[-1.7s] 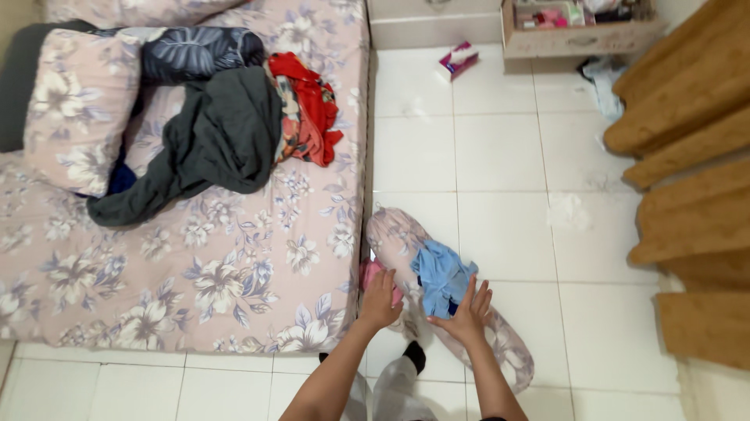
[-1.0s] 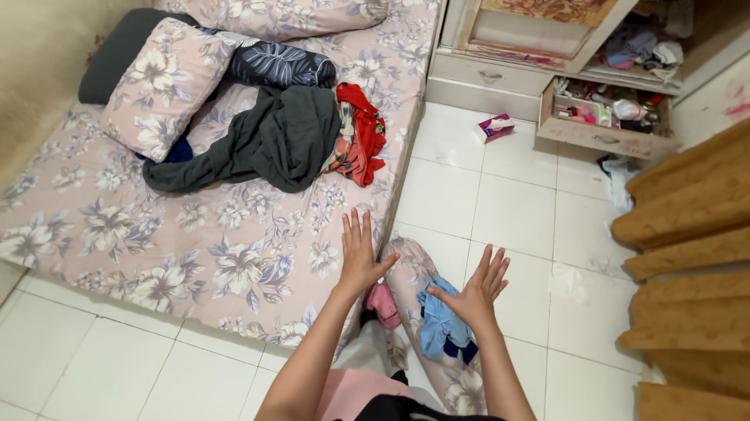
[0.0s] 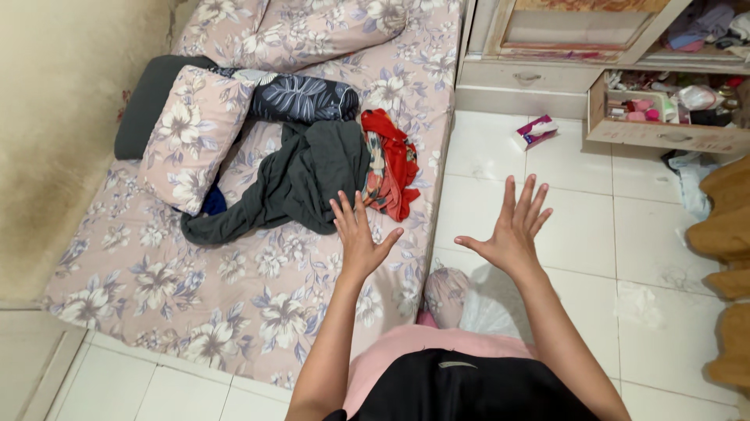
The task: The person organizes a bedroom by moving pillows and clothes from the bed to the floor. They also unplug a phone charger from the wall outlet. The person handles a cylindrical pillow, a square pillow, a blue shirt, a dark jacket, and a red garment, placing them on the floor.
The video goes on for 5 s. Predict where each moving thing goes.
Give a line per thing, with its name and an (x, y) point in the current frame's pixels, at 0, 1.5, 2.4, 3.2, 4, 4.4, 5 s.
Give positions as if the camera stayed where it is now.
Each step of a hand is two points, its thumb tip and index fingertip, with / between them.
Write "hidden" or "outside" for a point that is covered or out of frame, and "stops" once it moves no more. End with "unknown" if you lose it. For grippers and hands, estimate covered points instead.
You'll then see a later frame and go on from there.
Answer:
pink floral bolster pillow: (326, 33) (326, 33) (326, 33) (326, 33) (326, 33) (338, 34) (385, 7)
left hand: (402, 232)/(357, 192) (498, 42)/(462, 14) outside outside (395, 6)/(371, 7) (395, 9)/(373, 13) outside
right hand: (455, 244)/(515, 178) (546, 44)/outside outside (419, 1)/outside (382, 21)/outside (385, 27)/(379, 20) outside

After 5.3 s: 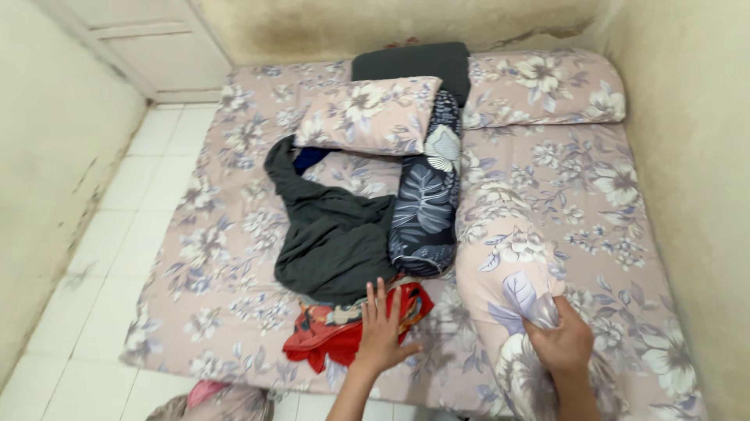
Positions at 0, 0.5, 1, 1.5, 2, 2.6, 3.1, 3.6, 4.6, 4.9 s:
pink floral bolster pillow: (518, 292) (427, 324) outside outside outside outside outside outside stops
left hand: (419, 348)/(394, 285) (339, 352)/(305, 293) outside outside outside outside outside outside outside outside
right hand: (523, 319)/(543, 299) (506, 420)/(511, 399) outside/(288, 416) outside outside outside outside outside outside outside

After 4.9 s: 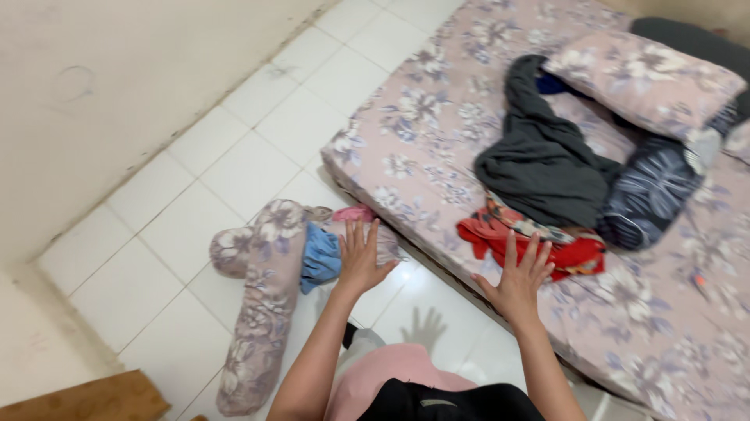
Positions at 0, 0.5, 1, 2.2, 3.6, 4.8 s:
navy leaf-print bolster pillow: (659, 185) (659, 185) (659, 185) (659, 185) (636, 80) (553, 125)
left hand: (396, 265)/(373, 222) (459, 262)/(455, 215) (489, 236)/(496, 193) (556, 196)/(571, 158) (545, 160)/(555, 150) (474, 179)/(471, 146)
right hand: (472, 277)/(511, 234) (553, 279)/(620, 251) (568, 270)/(642, 254) (596, 194)/(640, 164) (550, 171)/(557, 158) (525, 176)/(519, 135)

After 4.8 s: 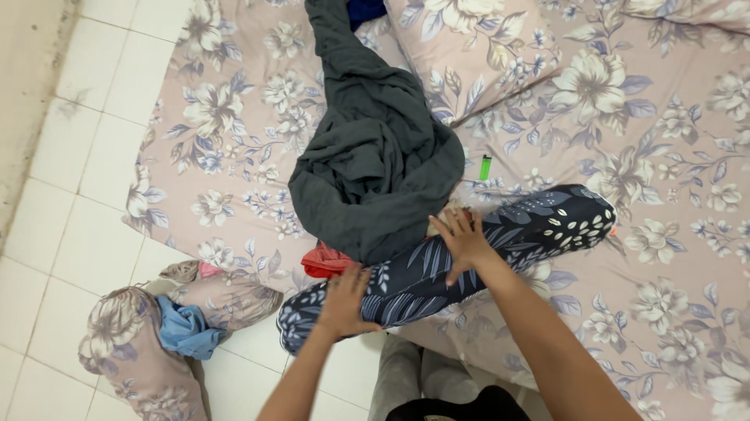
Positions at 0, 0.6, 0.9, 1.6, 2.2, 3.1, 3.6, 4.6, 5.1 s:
navy leaf-print bolster pillow: (445, 267) (438, 271) (406, 274) (314, 366) outside (263, 406) (282, 381) (206, 323) (206, 323)
left hand: (376, 327)/(362, 270) (365, 295)/(361, 273) (325, 307)/(324, 293) outside outside outside outside outside outside
right hand: (453, 287)/(431, 218) (453, 274)/(449, 244) (432, 289)/(430, 256) (305, 415)/(277, 385) outside outside (220, 412)/(216, 410) outside/(177, 415) outside/(206, 389)

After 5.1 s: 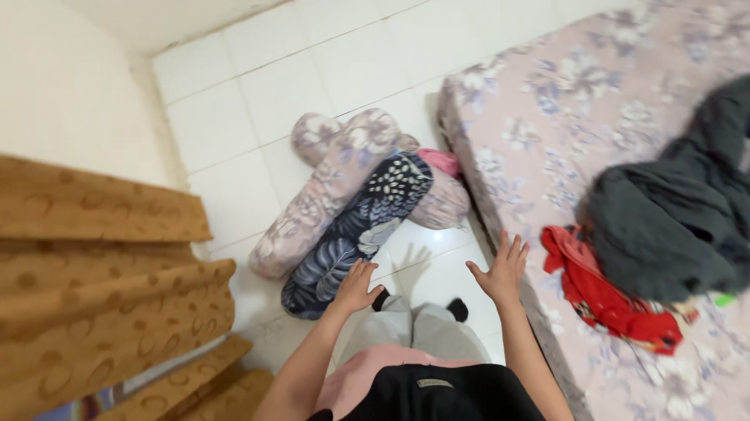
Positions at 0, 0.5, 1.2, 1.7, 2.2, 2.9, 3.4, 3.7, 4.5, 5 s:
dark gray jacket: (668, 222) (668, 222) (668, 222) (668, 222) (627, 154) (640, 153) (684, 179) (641, 202) (493, 254) (466, 248)
left hand: (383, 289)/(377, 265) (497, 299)/(501, 273) (558, 278)/(578, 260) (598, 237)/(620, 214) (628, 187)/(651, 162) (676, 188)/(671, 184) outside outside (556, 377)/(549, 385) (460, 286)/(448, 253)
right hand: (467, 266)/(505, 231) (592, 321)/(664, 307) (664, 360)/outside (664, 295)/outside (658, 230)/(738, 230) (659, 239)/(746, 236) (713, 253)/outside (698, 264)/outside (564, 230)/(559, 216) (472, 276)/(456, 246)

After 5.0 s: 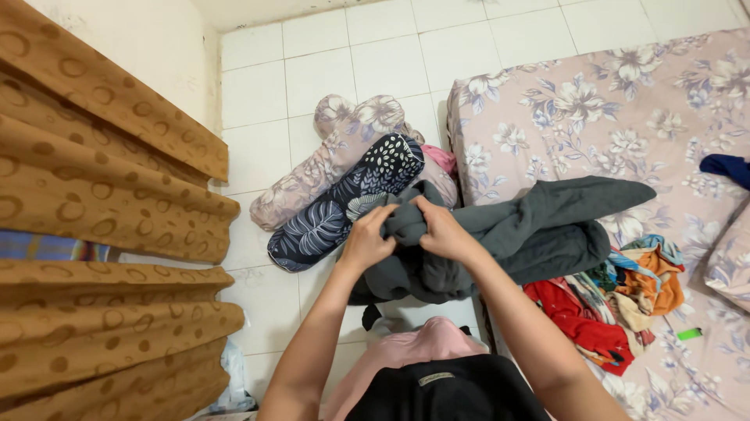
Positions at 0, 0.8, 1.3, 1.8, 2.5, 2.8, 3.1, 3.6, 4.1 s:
dark gray jacket: (451, 246) (298, 210) (274, 221) (311, 248) (290, 291) stops
left hand: (400, 238)/(394, 200) (152, 174)/(132, 162) (142, 179)/(121, 170) (248, 222)/(246, 203) (293, 249)/(275, 221) (334, 268)/(326, 236) (415, 290)/(417, 252) (482, 288)/(508, 241) (482, 273)/(528, 234)
right hand: (417, 235)/(409, 203) (326, 200)/(317, 175) (288, 198)/(286, 177) (290, 223)/(278, 192) (321, 236)/(322, 194) (392, 243)/(416, 207) (508, 304)/(571, 287) (545, 328)/(618, 343) (533, 329)/(604, 366)

